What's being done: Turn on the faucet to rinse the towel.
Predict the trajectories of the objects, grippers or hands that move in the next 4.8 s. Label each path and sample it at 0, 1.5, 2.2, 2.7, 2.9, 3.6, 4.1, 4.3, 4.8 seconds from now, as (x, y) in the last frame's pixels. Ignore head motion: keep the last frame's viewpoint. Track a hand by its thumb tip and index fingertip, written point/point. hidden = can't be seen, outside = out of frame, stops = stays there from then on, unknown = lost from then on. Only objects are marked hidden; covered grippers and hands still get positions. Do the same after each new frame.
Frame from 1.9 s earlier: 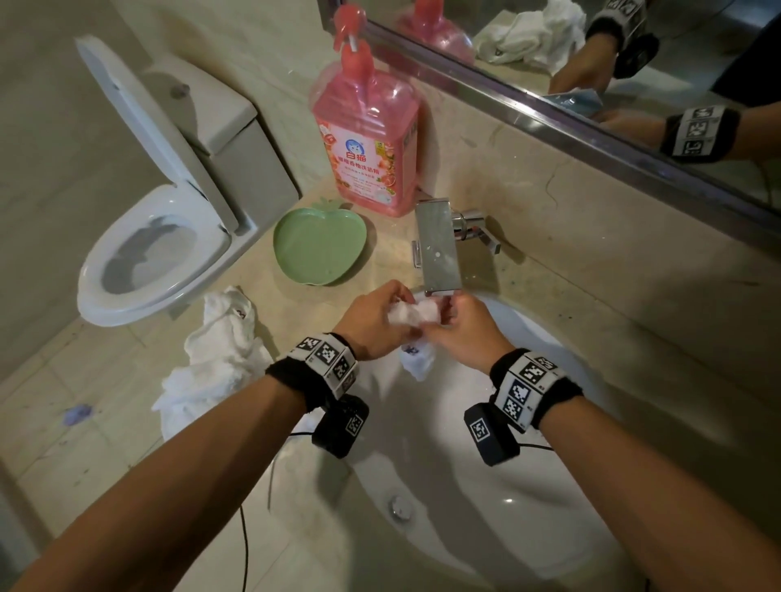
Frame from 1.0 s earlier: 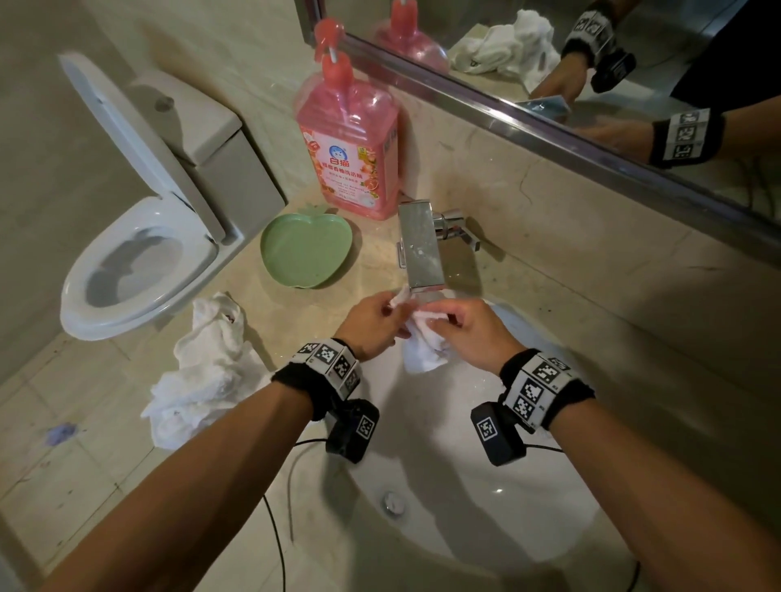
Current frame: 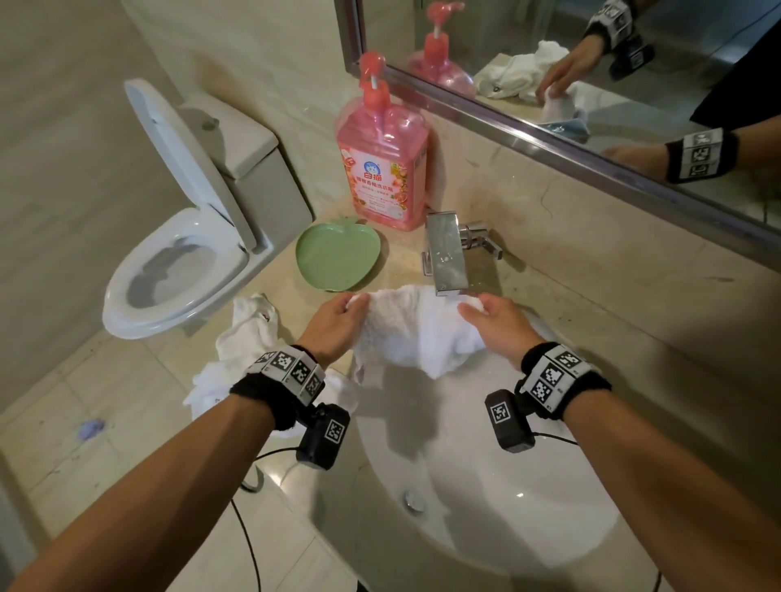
small white towel: (417, 327) (468, 320) (444, 339) (446, 315) (441, 319) (454, 320) (448, 324) (451, 319) (433, 326)
left hand: (366, 291)/(371, 305) (432, 297)/(434, 302) (430, 330)/(430, 307) (443, 313)/(447, 315) (429, 344)/(423, 294) (443, 329)/(445, 311) (448, 322)/(441, 319) (450, 326)/(446, 315) (428, 340)/(431, 316)
right hand: (458, 303)/(457, 312) (510, 286)/(509, 305) (471, 325)/(443, 313) (435, 321)/(440, 291) (456, 323)/(445, 295) (440, 346)/(448, 328) (454, 334)/(447, 332) (454, 328)/(451, 318) (441, 334)/(427, 321)

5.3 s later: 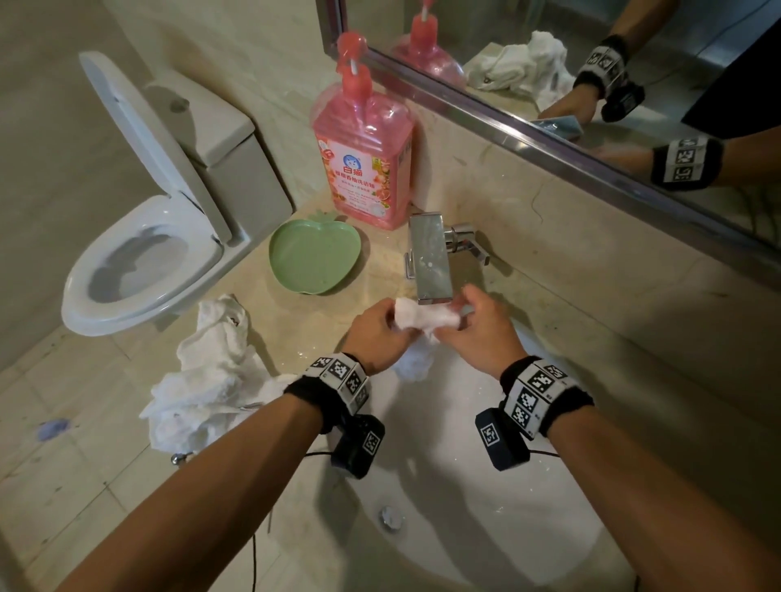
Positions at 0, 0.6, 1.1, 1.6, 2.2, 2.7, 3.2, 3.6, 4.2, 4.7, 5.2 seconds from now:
small white towel: (422, 325) (420, 337) (429, 340) (427, 328) (424, 326) (435, 325) (427, 323) (413, 314) (424, 330) (401, 332) (409, 335)
left hand: (423, 324)/(411, 313) (404, 304)/(397, 292) (419, 344)/(404, 334) (417, 349)/(408, 305) (397, 331)/(408, 306) (416, 320)/(416, 317) (436, 339)/(422, 306) (405, 318)/(398, 303) (429, 342)/(417, 313) (399, 308)/(380, 298) (375, 354)/(382, 335)
right hand: (436, 334)/(447, 309) (440, 337)/(442, 306) (443, 340)/(428, 329) (437, 335)/(427, 322) (415, 358)/(411, 322) (428, 337)/(432, 327) (424, 340)/(410, 316) (417, 328)/(414, 296) (432, 332)/(434, 313) (420, 336)/(418, 318) (445, 320)/(428, 314)

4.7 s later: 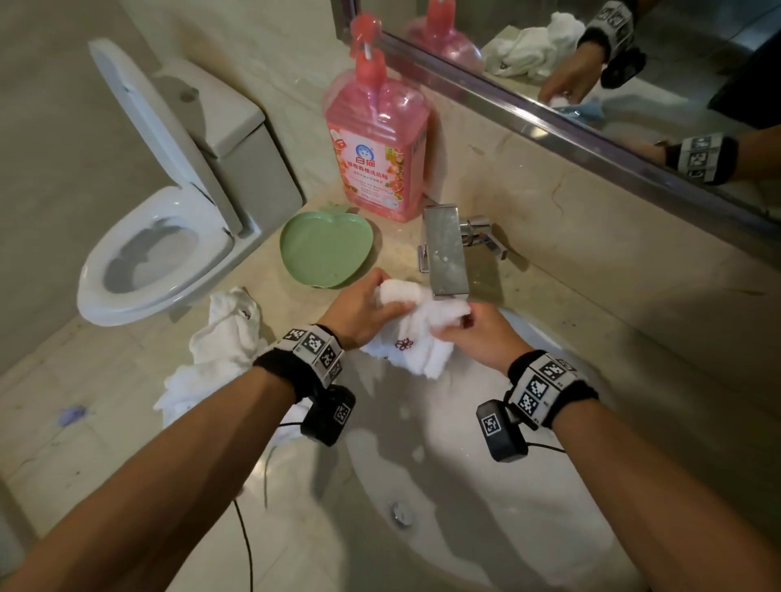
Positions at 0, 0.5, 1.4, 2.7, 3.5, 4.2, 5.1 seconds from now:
small white towel: (415, 327) (423, 330) (445, 323) (453, 317) (436, 327) (446, 331) (425, 318)
left hand: (413, 303)/(393, 292) (388, 350)/(396, 331) (445, 356)/(431, 300) (446, 322)/(435, 286) (436, 310)/(425, 314) (432, 322)/(432, 327) (400, 322)/(416, 288)
right hand: (434, 331)/(432, 313) (460, 315)/(442, 310) (446, 338)/(437, 314) (440, 334)/(446, 311) (442, 330)/(443, 304) (468, 316)/(456, 312) (413, 349)/(416, 313)

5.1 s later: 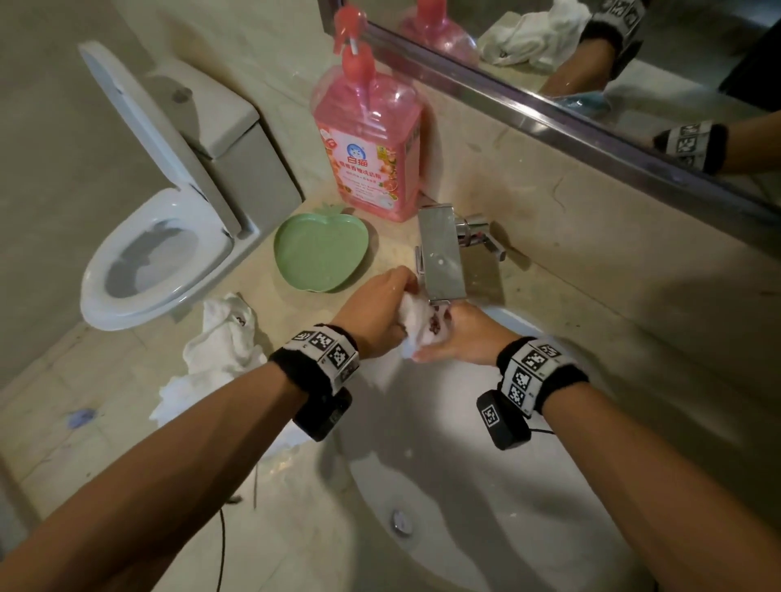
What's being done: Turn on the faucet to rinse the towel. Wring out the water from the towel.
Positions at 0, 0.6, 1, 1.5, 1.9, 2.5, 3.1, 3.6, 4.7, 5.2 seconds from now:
small white towel: (422, 322) (464, 315) (435, 316) (469, 304) (452, 323) (459, 449) (468, 482) (480, 501) (468, 488) (472, 494)
left hand: (396, 327)/(412, 292) (456, 342)/(455, 312) (433, 337)/(426, 288) (464, 333)/(462, 297) (437, 349)/(433, 321) (426, 411)/(450, 379) (438, 481)/(433, 470) (438, 474)/(455, 424) (449, 503)/(457, 433) (427, 450)/(450, 420)
right hand: (410, 355)/(413, 317) (459, 335)/(467, 290) (428, 336)/(426, 310) (474, 319)/(505, 252) (448, 344)/(478, 279) (423, 477)/(435, 433) (479, 494)/(483, 490) (457, 526)/(456, 480) (446, 505)/(459, 465) (434, 529)/(465, 489)

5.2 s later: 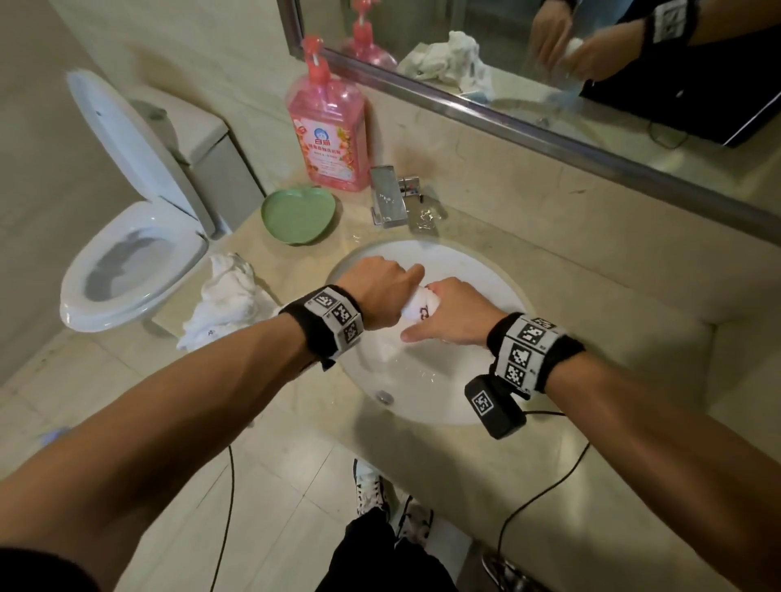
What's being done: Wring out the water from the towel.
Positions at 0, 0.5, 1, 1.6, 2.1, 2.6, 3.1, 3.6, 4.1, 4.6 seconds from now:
small white towel: (421, 306) (412, 319) (421, 301) (428, 268) (410, 278) (386, 320) (523, 478) (511, 479) stops
larger white towel: (226, 317) (226, 317) (226, 317) (226, 317) (226, 317) (226, 317) (226, 317) (226, 317) (265, 323) (261, 310)
left hand: (393, 299)/(405, 280) (400, 331)/(402, 330) (414, 320)/(410, 302) (420, 253)/(424, 228) (390, 238)/(398, 240) (383, 271)/(369, 302) (494, 461)/(485, 448) (455, 418)/(448, 417) (275, 348)/(266, 318) (271, 278)/(263, 286)
right hand: (402, 337)/(419, 319) (419, 324)/(424, 312) (422, 313)/(426, 285) (417, 273)/(419, 257) (439, 281)/(433, 274) (411, 325)/(416, 310) (553, 488)/(561, 461) (538, 447)/(562, 443) (295, 334)/(299, 320) (289, 286)/(295, 295)

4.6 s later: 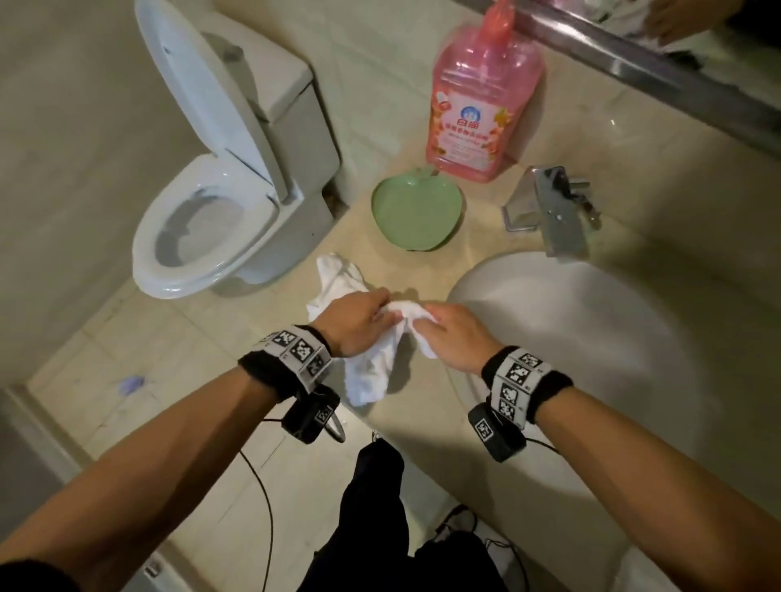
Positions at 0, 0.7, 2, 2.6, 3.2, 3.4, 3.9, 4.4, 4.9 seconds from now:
larger white towel: (381, 342) (430, 246) (444, 230) (514, 290) (604, 275) (617, 259) (594, 293) (605, 311) (642, 297)
left hand: (401, 311)/(388, 316) (420, 226)/(419, 259) (426, 232)/(432, 283) (551, 240)/(552, 200) (645, 212)/(560, 243) (718, 98)/(685, 194) (708, 194)/(711, 210) (636, 342)/(597, 290) (779, 200)/(770, 261)
right hand: (418, 318)/(420, 327) (418, 252)/(443, 211) (420, 231)/(445, 195) (563, 444)/(541, 392) (777, 166)/(751, 141) (735, 176)/(702, 157) (726, 157)/(647, 208) (719, 294)/(726, 314) outside/(735, 223)

